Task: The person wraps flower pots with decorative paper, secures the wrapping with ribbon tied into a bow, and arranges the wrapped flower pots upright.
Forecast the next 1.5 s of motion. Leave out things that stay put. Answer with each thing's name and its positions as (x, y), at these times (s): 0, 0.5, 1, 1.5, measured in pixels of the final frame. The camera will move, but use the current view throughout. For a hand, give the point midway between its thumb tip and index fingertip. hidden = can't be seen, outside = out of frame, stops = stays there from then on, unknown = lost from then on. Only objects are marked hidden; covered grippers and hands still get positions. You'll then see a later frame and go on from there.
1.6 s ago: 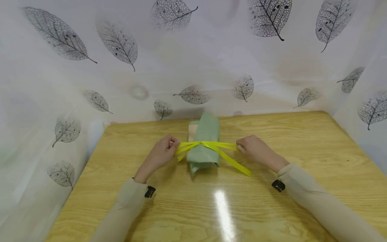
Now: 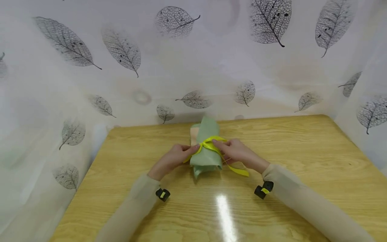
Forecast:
green paper-wrapped flower pot: (206, 147) (206, 146) (207, 143) (209, 135)
yellow ribbon: (206, 144) (207, 143) (208, 146) (213, 151)

